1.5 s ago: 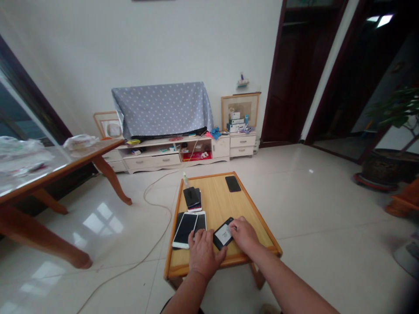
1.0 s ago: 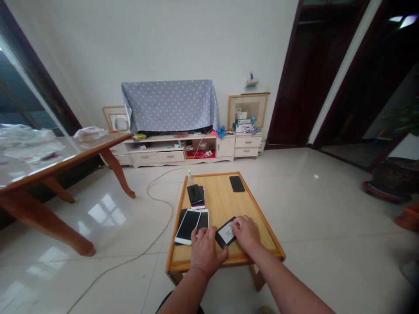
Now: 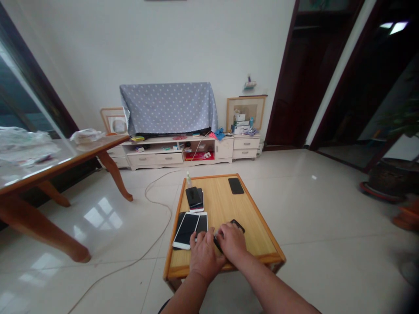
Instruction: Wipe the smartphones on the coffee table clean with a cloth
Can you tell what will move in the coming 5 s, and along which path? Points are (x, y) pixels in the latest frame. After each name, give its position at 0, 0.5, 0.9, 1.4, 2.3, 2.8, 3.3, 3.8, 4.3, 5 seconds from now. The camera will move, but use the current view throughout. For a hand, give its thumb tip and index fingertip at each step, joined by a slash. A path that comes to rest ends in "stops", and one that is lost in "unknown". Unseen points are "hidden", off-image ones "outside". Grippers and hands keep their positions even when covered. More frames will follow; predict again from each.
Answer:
black smartphone with white label: (229, 234) (228, 235) (228, 235) (229, 234) (231, 234) (229, 235) (228, 233) (226, 234) (226, 235) (230, 221)
small white cloth: (218, 236) (234, 226) (235, 229) (238, 228) (231, 231) (239, 229) (237, 220) (236, 220) (234, 224) (235, 229)
left hand: (223, 251)/(216, 230) (226, 250)/(222, 236) (226, 250)/(221, 236) (227, 250)/(221, 236) (227, 250)/(221, 236) (223, 250)/(217, 234) (219, 247)/(218, 232) unknown
right hand: (221, 232)/(223, 234) (239, 225)/(240, 227) (239, 229)/(239, 232) (241, 230)/(241, 233) (233, 236)/(232, 238) (244, 224)/(242, 226) (240, 213)/(239, 217) (236, 213)/(234, 212) (236, 222)/(233, 224) unknown

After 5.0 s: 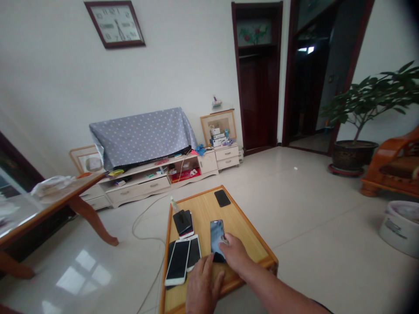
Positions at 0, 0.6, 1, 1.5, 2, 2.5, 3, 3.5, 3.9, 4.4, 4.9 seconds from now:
black smartphone with white label: (217, 239) (214, 255) (215, 256) (217, 250) (216, 253) (213, 253) (214, 254) (212, 257) (211, 259) (213, 258) (214, 255)
small white cloth: (222, 247) (224, 252) (224, 250) (235, 237) (228, 237) (214, 256) (211, 262) (212, 267) (211, 270) (203, 279) (208, 263)
left hand: (217, 272)/(212, 255) (211, 267)/(205, 252) (209, 266)/(209, 262) (207, 264)/(207, 264) (207, 265)/(207, 268) (205, 267)/(207, 270) (205, 268)/(207, 272) (204, 270)/(206, 274) stops

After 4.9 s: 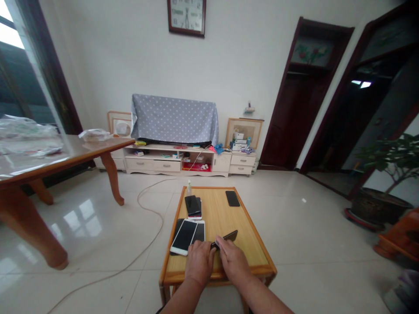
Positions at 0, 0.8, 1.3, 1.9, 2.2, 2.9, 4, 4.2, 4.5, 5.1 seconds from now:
black smartphone with white label: (225, 240) (225, 238) (227, 237) (223, 240) (225, 239) hidden (221, 274) (234, 283) (231, 299) (227, 301)
small white cloth: (217, 244) (221, 238) (217, 242) (232, 235) (238, 238) (223, 243) (237, 295) (264, 302) outside outside
right hand: (223, 248)/(216, 237) (225, 243)/(219, 234) (222, 244)/(215, 236) (235, 230)/(230, 225) (239, 226)/(234, 232) (225, 241)/(220, 243) (242, 267)/(231, 265) (258, 282)/(246, 281) (262, 300)/(246, 297) (266, 313)/(248, 311)

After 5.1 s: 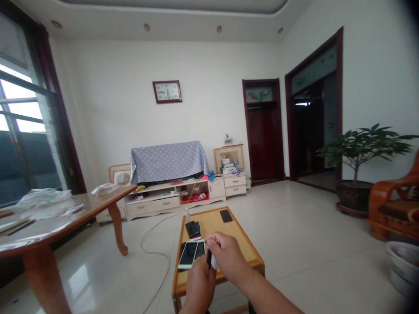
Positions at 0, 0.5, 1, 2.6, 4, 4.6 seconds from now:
black smartphone with white label: (209, 257) (215, 256) (218, 253) (223, 254) hidden (217, 251)
small white cloth: (213, 257) (223, 251) (227, 243) (232, 248) (221, 263) (232, 253)
left hand: (212, 265)/(215, 261) (217, 265)/(219, 263) (221, 262)/(223, 257) (232, 261)/(234, 258) unknown
right hand: (213, 236)/(209, 241) (221, 234)/(218, 241) (223, 232)/(218, 237) (232, 230)/(228, 238) (222, 247)/(225, 249) (229, 237)/(231, 239)

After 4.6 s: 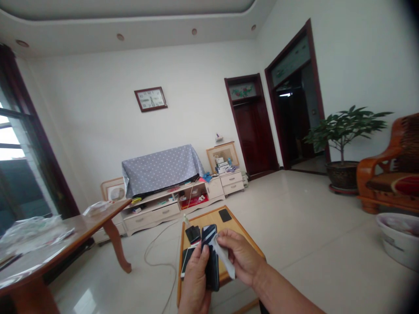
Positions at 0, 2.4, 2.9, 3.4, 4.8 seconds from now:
small white cloth: (224, 256) (223, 269) (222, 276) (225, 243) (227, 240)
right hand: (219, 241)/(222, 242) (217, 257)/(222, 259) (216, 258)/(222, 262) (223, 231)/(227, 234) (228, 234)/(227, 232)

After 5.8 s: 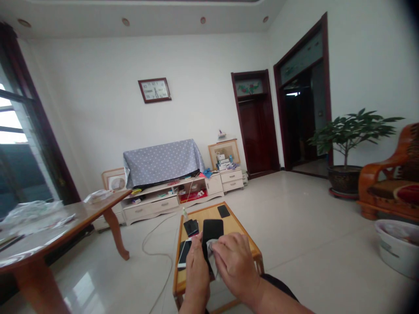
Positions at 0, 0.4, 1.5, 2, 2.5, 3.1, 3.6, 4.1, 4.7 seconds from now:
black smartphone with white label: (213, 244) (210, 248) (209, 255) (212, 248) (201, 242) (204, 247) (205, 247) (209, 249) (213, 255)
small white cloth: (213, 256) (211, 244) (215, 242) (225, 234) (215, 254) (215, 258) (215, 258) (216, 247) (219, 232)
left hand: (196, 238)/(203, 232) (193, 240)/(204, 234) (200, 240)/(207, 237) (182, 235)/(200, 229) (192, 240)/(208, 234) (193, 239)/(207, 232) (194, 239)/(207, 231) (198, 241)/(208, 233) (201, 242)/(214, 235)
right hand: (217, 250)/(212, 247) (212, 243)/(207, 239) (220, 237)/(215, 234) (224, 229)/(221, 228) (215, 248)/(213, 250) (218, 249)/(218, 264) (218, 246)/(221, 258) (220, 239)/(224, 246) (220, 224)/(218, 222)

